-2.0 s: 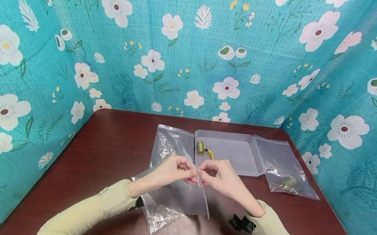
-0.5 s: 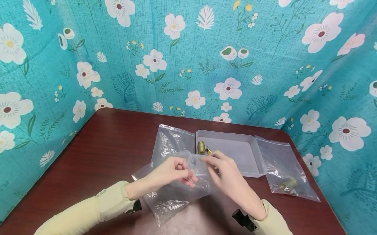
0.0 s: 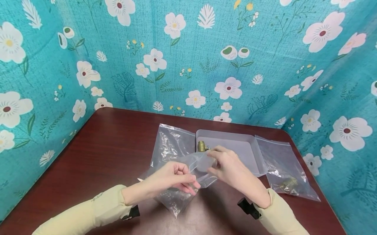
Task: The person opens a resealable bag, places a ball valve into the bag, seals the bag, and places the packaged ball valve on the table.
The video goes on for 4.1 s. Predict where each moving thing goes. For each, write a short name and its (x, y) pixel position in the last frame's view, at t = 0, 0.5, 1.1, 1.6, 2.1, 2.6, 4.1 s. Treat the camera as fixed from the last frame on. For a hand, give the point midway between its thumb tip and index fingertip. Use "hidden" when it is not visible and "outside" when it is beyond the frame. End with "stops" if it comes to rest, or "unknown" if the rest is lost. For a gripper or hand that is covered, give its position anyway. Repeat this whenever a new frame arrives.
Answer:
clear resealable plastic bag: (178, 182) (178, 183) (182, 182) (185, 186) (183, 187) (188, 190) (190, 190)
left hand: (198, 182) (195, 185) (189, 175) (184, 158) (189, 166) (190, 167) (192, 169)
right hand: (209, 162) (211, 165) (209, 166) (206, 174) (203, 175) (209, 155) (211, 151)

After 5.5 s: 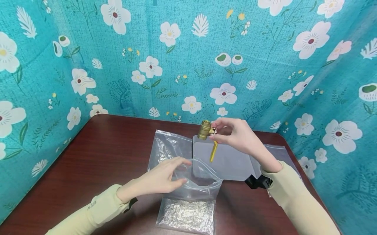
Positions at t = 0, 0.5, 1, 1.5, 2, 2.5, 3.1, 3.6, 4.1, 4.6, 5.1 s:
clear resealable plastic bag: (190, 197) (191, 198) (190, 199) (195, 197) (193, 196) (192, 198) (193, 199) (194, 200) (195, 200) (195, 200) (196, 187)
brass ball valve with yellow handle: (208, 133) (202, 153) (196, 170) (193, 174) (191, 177) (192, 185) (191, 197) (196, 196) stops
left hand: (192, 172) (191, 169) (192, 171) (195, 173) (193, 172) (192, 172) (191, 174) (193, 174) (196, 179) (186, 169) (181, 162)
right hand: (214, 134) (209, 155) (205, 170) (203, 172) (202, 178) (199, 184) (198, 187) (213, 180) (229, 179) (229, 178) (231, 172)

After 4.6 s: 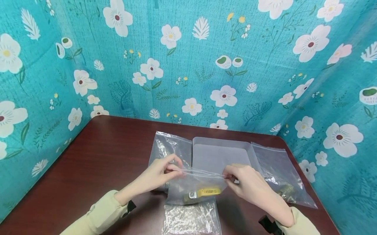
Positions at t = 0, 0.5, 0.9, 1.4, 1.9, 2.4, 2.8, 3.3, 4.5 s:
clear resealable plastic bag: (194, 202) (195, 189) (196, 184) (199, 179) stops
brass ball valve with yellow handle: (196, 196) (195, 198) (193, 203) (195, 199) (196, 199) (197, 199) (198, 199) (198, 196) (198, 194)
left hand: (185, 170) (180, 163) (177, 157) (177, 155) (183, 155) (190, 157) (194, 158) (200, 157) (198, 156)
right hand: (228, 180) (231, 173) (236, 166) (238, 165) (235, 164) (231, 164) (224, 165) (219, 162) (217, 159)

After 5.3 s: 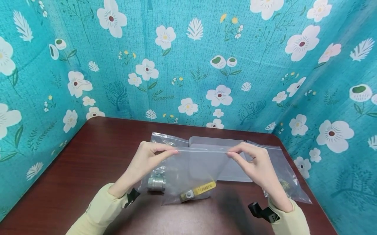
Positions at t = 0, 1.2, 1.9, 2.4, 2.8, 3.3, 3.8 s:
clear resealable plastic bag: (194, 176) (187, 181) (153, 174) (127, 158) (120, 152) stops
brass ball valve with yellow handle: (193, 194) (185, 203) (158, 202) (134, 186) (124, 177) (115, 178) (114, 175)
left hand: (181, 154) (171, 154) (132, 138) (111, 124) (108, 118) (116, 120) (120, 125)
right hand: (231, 155) (205, 199) (174, 197) (146, 181) (136, 171) (134, 169) (141, 167)

